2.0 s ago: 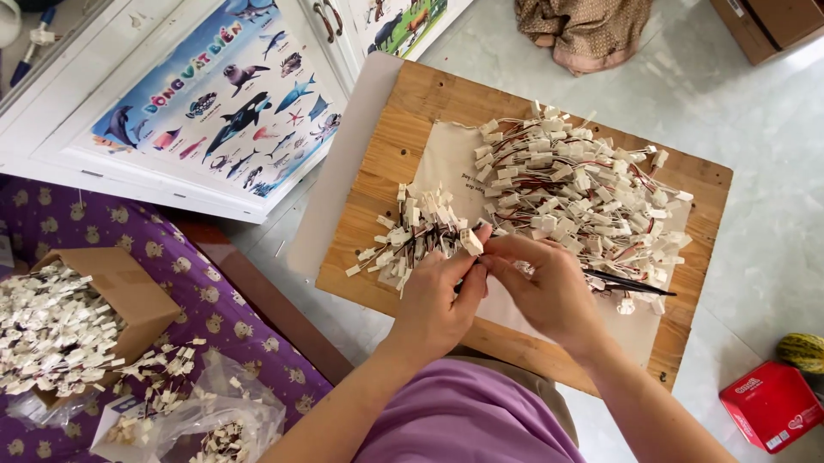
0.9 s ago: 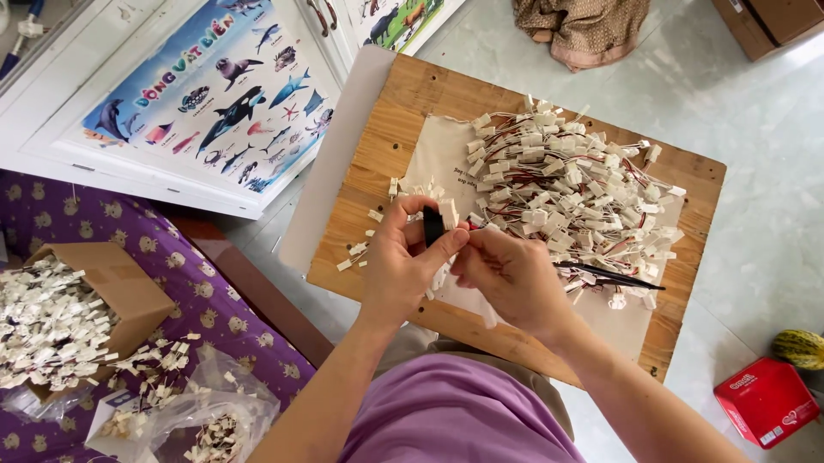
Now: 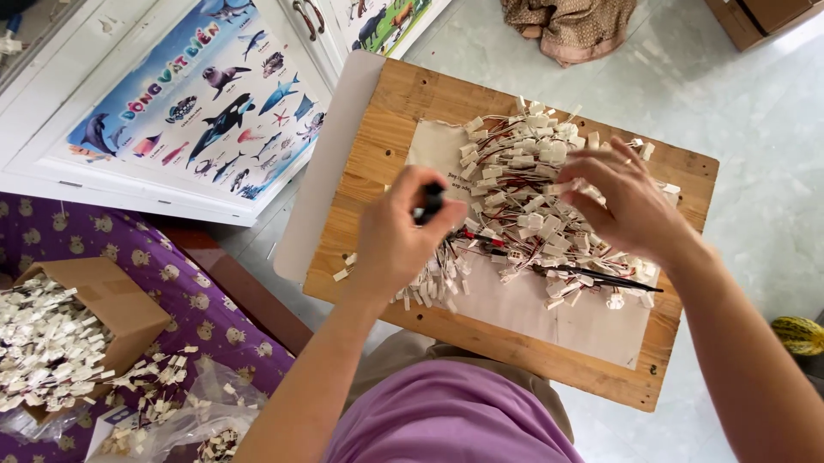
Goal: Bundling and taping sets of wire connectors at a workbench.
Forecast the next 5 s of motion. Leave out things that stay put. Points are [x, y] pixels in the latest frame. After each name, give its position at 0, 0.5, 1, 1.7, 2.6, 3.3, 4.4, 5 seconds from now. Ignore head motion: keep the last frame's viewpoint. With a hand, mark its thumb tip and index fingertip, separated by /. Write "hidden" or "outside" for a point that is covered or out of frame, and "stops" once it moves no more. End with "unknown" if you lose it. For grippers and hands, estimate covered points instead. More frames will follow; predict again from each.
black electrical tape roll: [429, 202] [431, 203] [424, 210] [475, 261] [491, 242] [491, 260] [460, 269] [437, 232]
wire set with white connectors: [556, 190] [475, 225] [468, 228] [479, 235] [494, 231] [479, 247] [481, 248] [463, 254]
left hand: [467, 207]/[441, 188] [468, 216]/[445, 195] [453, 220]/[436, 203] [482, 253]/[440, 184] [457, 207]/[431, 173] [440, 216]/[430, 182] [478, 255]/[468, 256] [460, 245]/[447, 220]
right hand: [565, 196]/[557, 183] [493, 233]/[488, 221] [484, 235]/[483, 232] [500, 250]/[491, 253] [510, 245]/[506, 243] [520, 256]/[511, 264] [491, 251]/[491, 242] [473, 274]/[462, 268]

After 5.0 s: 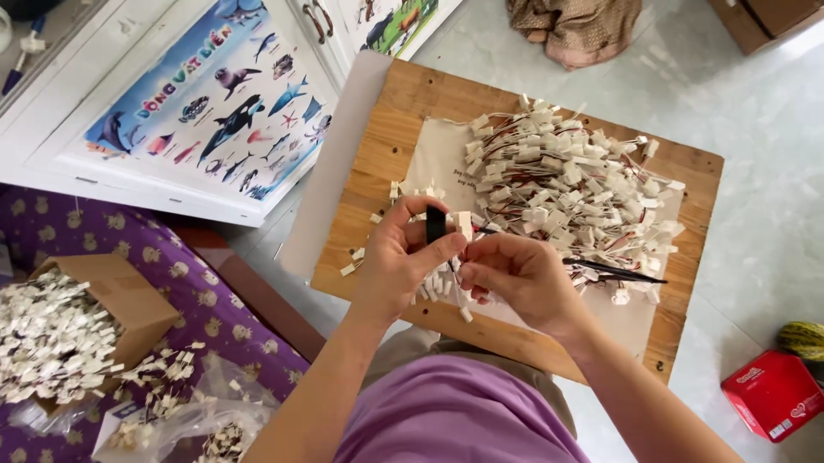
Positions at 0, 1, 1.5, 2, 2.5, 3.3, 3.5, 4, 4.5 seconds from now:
black electrical tape roll: [435, 225] [372, 244] [374, 190] [367, 194] [370, 196] [445, 181] [443, 193] [427, 219] [476, 241]
small bunch of taped wire connectors: [406, 238] [409, 236] [406, 190] stops
wire set with white connectors: hidden hidden hidden hidden hidden [490, 187] [480, 204] [471, 232] [479, 232]
left hand: [458, 238]/[444, 213] [419, 256]/[367, 229] [416, 198]/[366, 179] [406, 197]/[369, 180] [405, 197]/[373, 182] [479, 187]/[456, 177] [473, 196]/[453, 190] [449, 229]/[438, 212] [477, 249]/[441, 181]
right hand: [471, 267]/[460, 261] [425, 298]/[453, 248] [391, 263]/[415, 202] [499, 160]/[500, 133] [493, 160]/[487, 150] [488, 192]/[478, 186] [491, 215]/[480, 207] [492, 246]/[491, 238] [495, 237]/[473, 236]

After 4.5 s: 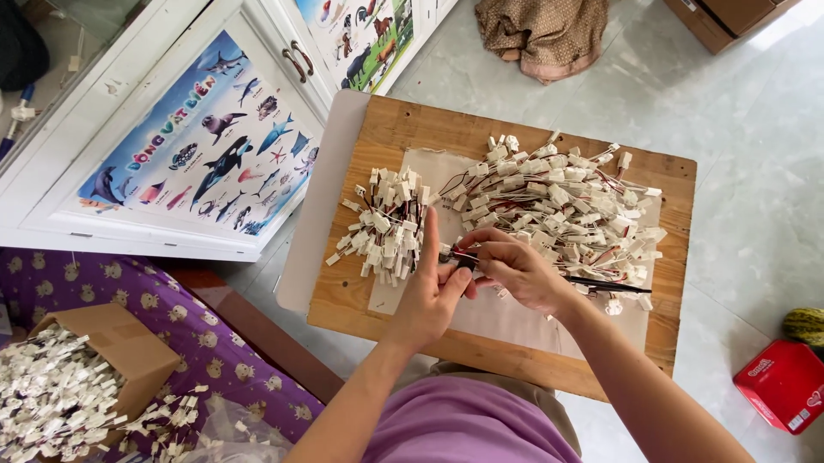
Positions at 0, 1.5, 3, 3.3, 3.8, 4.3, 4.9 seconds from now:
black electrical tape roll: [462, 265] [480, 256] [450, 299] [452, 326] [412, 251] [374, 211] [428, 209]
wire set with white connectors: [465, 256] [483, 259] [467, 277] [462, 292] [445, 261] hidden hidden
left hand: [464, 273]/[424, 209] [450, 220]/[426, 161] [465, 290]/[453, 287] [456, 297]/[461, 303] [439, 258]/[419, 236] [404, 213]/[372, 198] [460, 216]/[438, 199]
right hand: [482, 260]/[461, 260] [488, 292]/[485, 292] [475, 290]/[473, 278] [469, 304]/[459, 299] [450, 283]/[445, 280] [444, 195]/[436, 176] [474, 228]/[470, 216]

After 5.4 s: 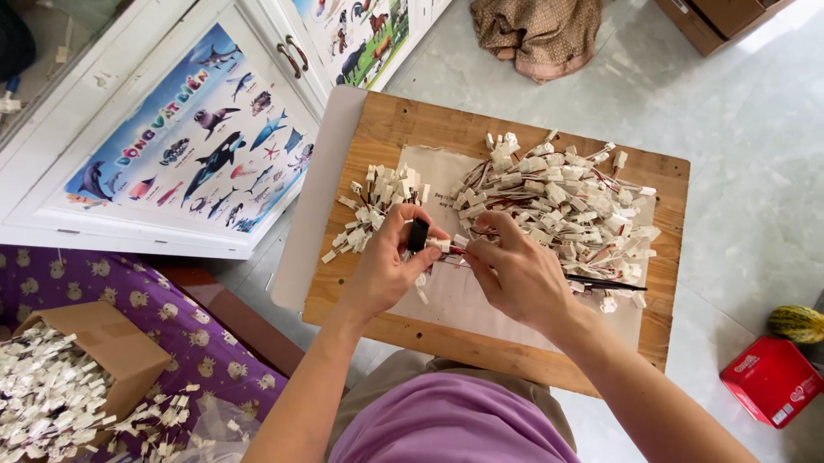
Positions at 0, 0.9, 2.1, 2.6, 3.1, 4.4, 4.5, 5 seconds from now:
black electrical tape roll: [417, 234] [469, 275] [489, 288] [482, 242] [462, 282] [468, 279] [465, 274] [464, 297]
wire set with white connectors: [457, 250] [471, 252] [473, 260] [465, 251] [463, 253] [454, 269] [453, 265] [458, 283]
left hand: [438, 249]/[426, 226] [472, 260]/[433, 201] [450, 282]/[413, 203] [460, 278]/[435, 184] [459, 271]/[470, 241] [467, 297]/[439, 241] [467, 292]/[467, 259] [463, 285]/[464, 286]
right hand: [471, 258]/[469, 249] [485, 265]/[481, 267] [518, 267]/[505, 269] [493, 276]/[482, 284] [488, 271]/[486, 259] [497, 279]/[487, 282] [485, 278]/[479, 287] [478, 285]/[473, 271]

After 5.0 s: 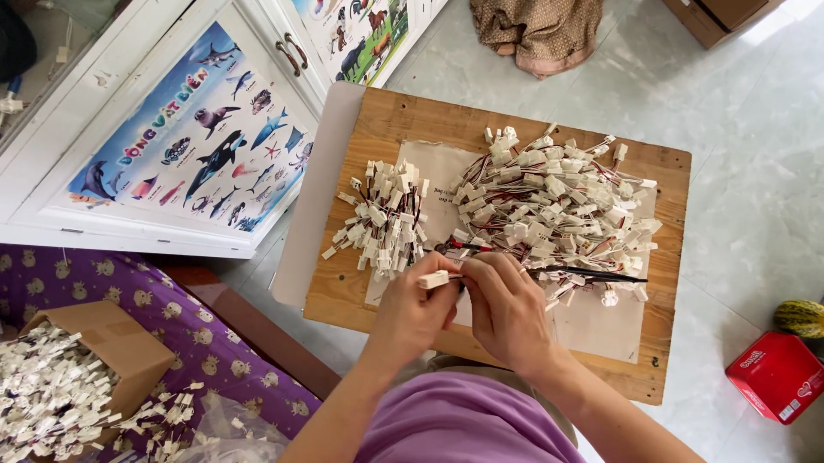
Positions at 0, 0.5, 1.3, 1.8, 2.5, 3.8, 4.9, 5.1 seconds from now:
black electrical tape roll: [457, 291] [459, 326] [411, 251] [379, 196] [419, 212] [455, 270] [496, 272] [474, 280]
wire set with white connectors: [451, 277] [462, 294] [445, 261] hidden hidden hidden hidden hidden
wire set with white connectors: hidden hidden hidden hidden [462, 230] [457, 248] [477, 252] [467, 256]
left hand: [456, 279]/[458, 280] [468, 296]/[474, 297] [439, 262]/[414, 234] [403, 207]/[374, 176] [452, 219]/[427, 200] [460, 257]/[426, 197] [489, 280]/[420, 175] [426, 261]/[402, 221]
right hand: [471, 279]/[465, 264] [476, 304]/[471, 295] [451, 286]/[443, 278] [492, 210]/[490, 200] [476, 242]/[469, 235] [475, 256]/[472, 268] [502, 256]/[491, 260] [498, 263]/[488, 270]

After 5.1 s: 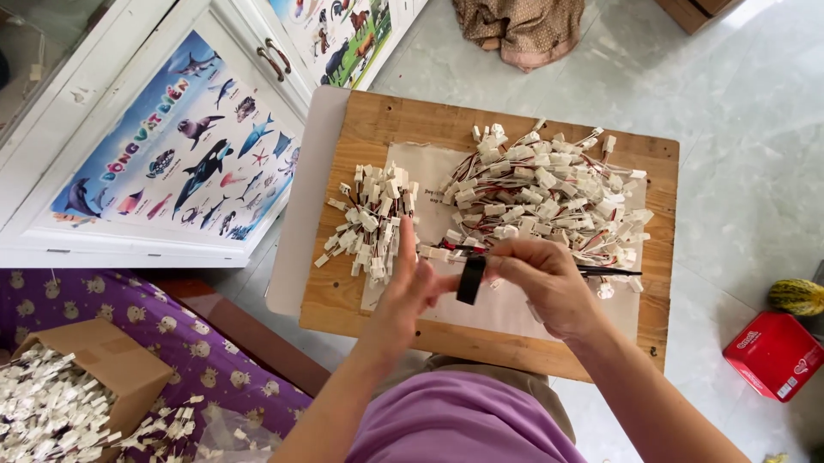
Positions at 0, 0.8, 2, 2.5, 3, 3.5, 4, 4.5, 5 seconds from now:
black electrical tape roll: [471, 279] [461, 271] [406, 237] [379, 217] [426, 183] [400, 219] [403, 238] [455, 277] [461, 263]
wire set with white connectors: [463, 255] [466, 252] [448, 260] [415, 272] hidden hidden hidden hidden hidden
wire set with white connectors: hidden hidden hidden hidden [491, 194] [444, 237] [446, 245] [455, 249] [463, 242]
left hand: [422, 262]/[397, 222] [475, 292]/[458, 242] [443, 246]/[410, 221] [413, 226]/[381, 199] [466, 194]/[435, 175] [426, 231]/[409, 206] [411, 250]/[408, 224] [458, 264]/[423, 204] [460, 241]/[418, 201]
right hand: [495, 261]/[485, 269] [482, 273]/[485, 272] [456, 275]/[444, 273] [467, 257]/[447, 243] [495, 202]/[490, 197] [458, 252]/[457, 246] [474, 266]/[477, 266] [475, 268]/[469, 274] [478, 266]/[475, 262]

